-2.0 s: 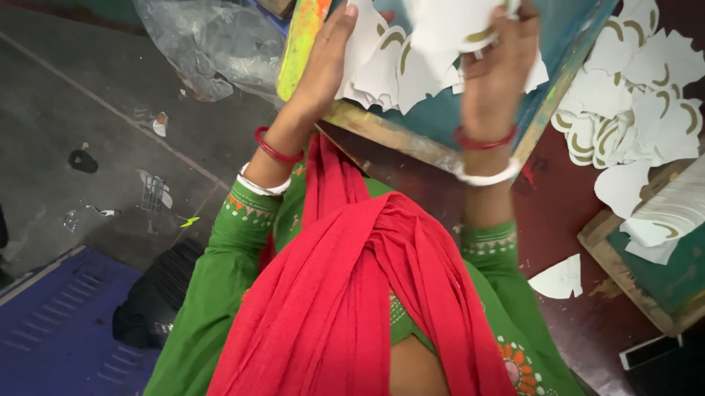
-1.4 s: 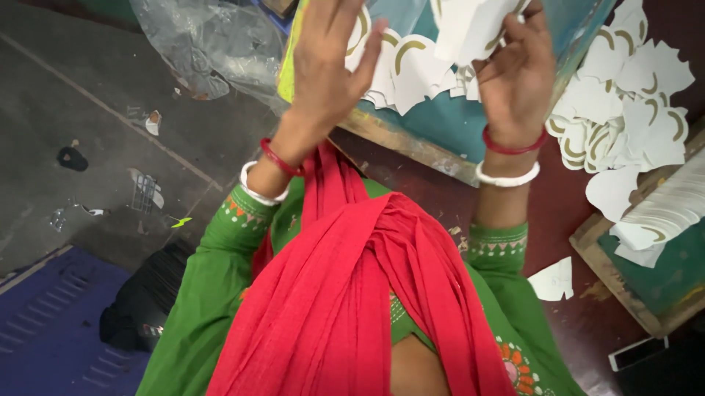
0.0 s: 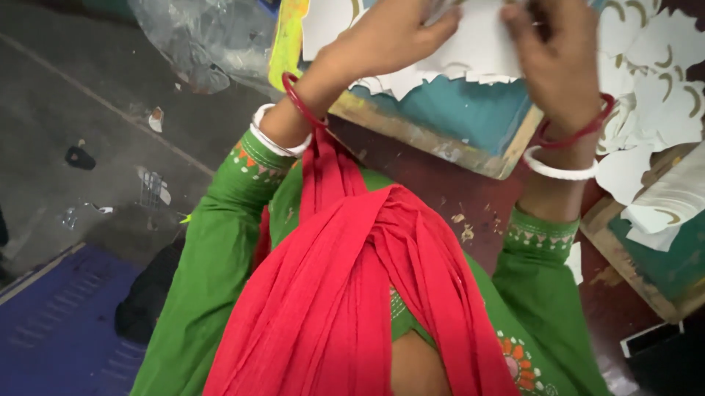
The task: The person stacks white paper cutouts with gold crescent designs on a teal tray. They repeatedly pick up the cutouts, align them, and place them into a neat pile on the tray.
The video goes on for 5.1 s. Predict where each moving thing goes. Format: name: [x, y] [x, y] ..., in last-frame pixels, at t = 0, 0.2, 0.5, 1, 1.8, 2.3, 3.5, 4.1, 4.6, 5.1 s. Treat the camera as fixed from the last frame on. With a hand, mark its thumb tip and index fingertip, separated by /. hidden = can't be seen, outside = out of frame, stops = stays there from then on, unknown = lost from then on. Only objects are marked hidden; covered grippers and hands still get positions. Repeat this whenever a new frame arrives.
thick stack of white cutouts with gold crescents: [476, 53] [508, 49] [508, 49] [508, 49] [508, 49] [508, 49] [508, 49] [547, 51] [526, 68] [589, 85]
small bunch of white cutouts with gold crescents: [377, 62] [377, 62] [377, 62] [377, 62] [385, 69] [516, 50] hidden hidden hidden hidden
few white cutouts with gold crescents: [399, 79] [399, 79] [399, 79] [464, 29] hidden hidden hidden hidden hidden hidden
white cutout with gold crescent: [328, 24] [328, 24] [328, 24] [328, 24] [328, 24] [343, 18] hidden hidden hidden hidden
right hand: [511, 18]/[523, 1] [569, 30]/[582, 16] [468, 30]/outside [483, 22]/[489, 12] [386, 78]/[402, 44] [526, 52]/[542, 23] [556, 43]/[593, 18] [528, 64]/[557, 44] [506, 69]/[517, 50] [534, 93]/[587, 72]

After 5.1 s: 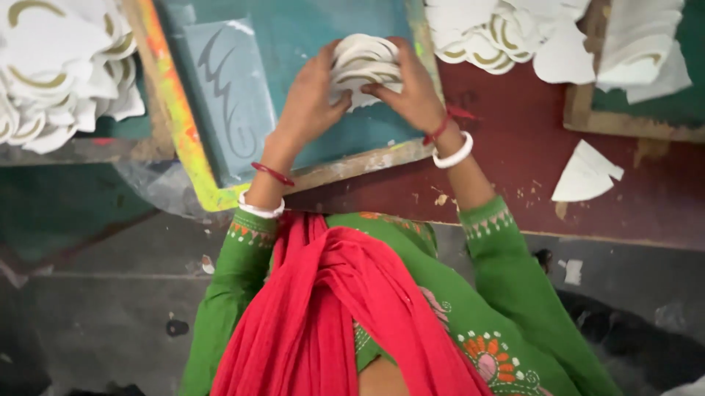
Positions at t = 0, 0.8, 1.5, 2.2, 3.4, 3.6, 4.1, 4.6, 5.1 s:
thick stack of white cutouts with gold crescents: [365, 68] [334, 81] [334, 79] [332, 82] [329, 74] [329, 82] [331, 79] [331, 66] [331, 72]
left hand: [349, 96]/[336, 41] [336, 107]/[298, 42] [333, 99]/[300, 43] [328, 100]/[311, 64] [331, 96]/[301, 46] [327, 103]/[303, 56] [335, 100]/[316, 64] [336, 87]/[318, 59] [314, 66]/[317, 63]
right hand: [364, 91]/[382, 42] [343, 103]/[340, 67] [334, 96]/[347, 49] [335, 97]/[338, 62] [325, 92]/[341, 47] [341, 104]/[342, 60] [352, 101]/[350, 49] [351, 92]/[359, 74] [353, 102]/[350, 94]

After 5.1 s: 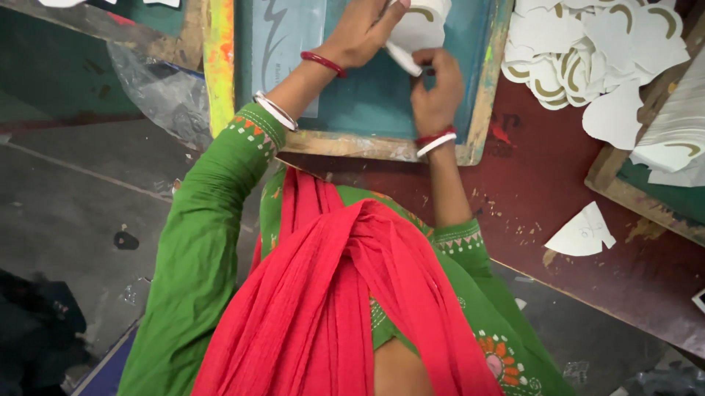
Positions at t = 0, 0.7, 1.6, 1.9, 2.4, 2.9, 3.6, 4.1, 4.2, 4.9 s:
thick stack of white cutouts with gold crescents: [416, 24] [413, 19] [420, 15] [421, 20] [425, 23] [419, 27] [430, 11] outside outside outside
left hand: [403, 6]/[402, 3] [393, 3]/[391, 8] [397, 11]/outside [401, 13]/outside [405, 49]/outside [405, 53]/outside [411, 33]/outside outside outside outside
right hand: [415, 68]/[420, 59] [420, 42]/[436, 30] [419, 66]/[417, 38] [423, 59]/[427, 45] [422, 55]/outside [407, 52]/outside [423, 40]/outside outside outside outside

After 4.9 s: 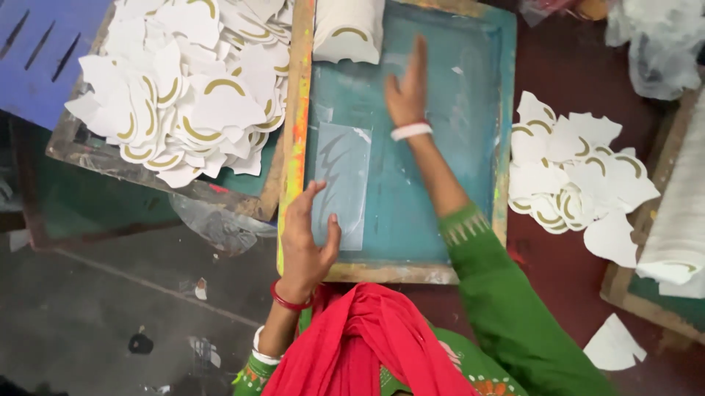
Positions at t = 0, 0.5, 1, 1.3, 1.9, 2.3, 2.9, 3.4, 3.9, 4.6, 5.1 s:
large loose bunch of white cutouts: [560, 187] [560, 187] [560, 187] [542, 139] [535, 113] [515, 102] [547, 138] [530, 170] [520, 181] [493, 255] [492, 264]
left hand: [331, 218]/[311, 185] [452, 277]/[478, 255] [538, 356]/[571, 354] [521, 350]/[549, 349] [556, 348]/[575, 354] [560, 350]/[581, 356] [569, 327]/[582, 324] [537, 321]/[545, 311] [526, 325]/[539, 316] [503, 279]/[501, 262] [498, 283]/[499, 264]
right hand: [393, 77]/[419, 42] [553, 359]/[581, 360] [573, 245]/[648, 221] [539, 213]/[615, 164] [517, 178]/[583, 128] [542, 140]/[560, 119] [619, 166]/[628, 149] [584, 226]/[586, 202] [589, 215]/[578, 191] [522, 333]/[519, 298] [582, 322]/[600, 309]

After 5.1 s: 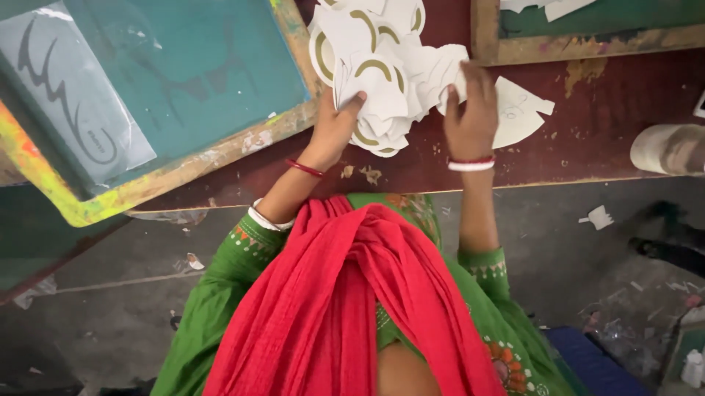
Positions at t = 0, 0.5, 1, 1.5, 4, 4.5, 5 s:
large loose bunch of white cutouts: [369, 79] [351, 82] [324, 85] [318, 89] [113, 141] stops
thin stack of white cutouts with gold crescents: [444, 75] [440, 81] [433, 94] [387, 105] [224, 50] [189, 30] [185, 43]
left hand: [362, 94]/[360, 73] [345, 95]/[343, 73] [313, 86]/[313, 59] [308, 91]/[306, 62] [216, 34]/[205, 31] unknown
right hand: [446, 88]/[459, 64] [441, 81]/[455, 45] [443, 90]/[442, 75] [385, 97]/[388, 84] [239, 2]/[241, 7] [228, 15]/outside [218, 9]/outside

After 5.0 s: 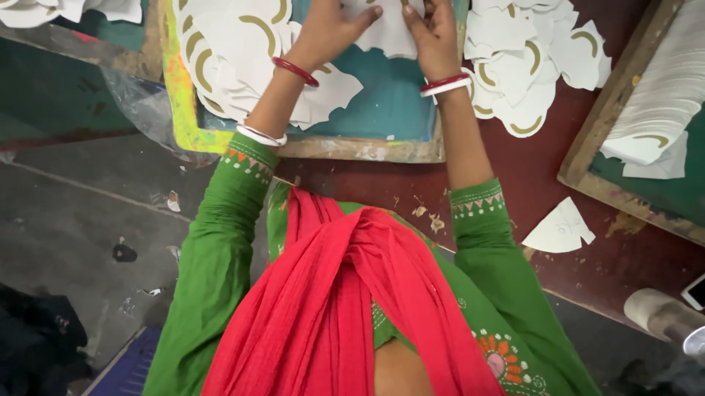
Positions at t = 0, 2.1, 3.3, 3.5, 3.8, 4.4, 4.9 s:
large loose bunch of white cutouts: [237, 57] [237, 57] [284, 81] [297, 77] [302, 72] [297, 104] [263, 97]
thin stack of white cutouts with gold crescents: [388, 24] [345, 51] [254, 114] stops
right hand: [407, 7]/outside [416, 61]/[411, 39] [295, 82]/[321, 39] [303, 81]/[331, 45] [304, 75]/[312, 49] [308, 101]/[308, 63] [269, 95]/[258, 51]

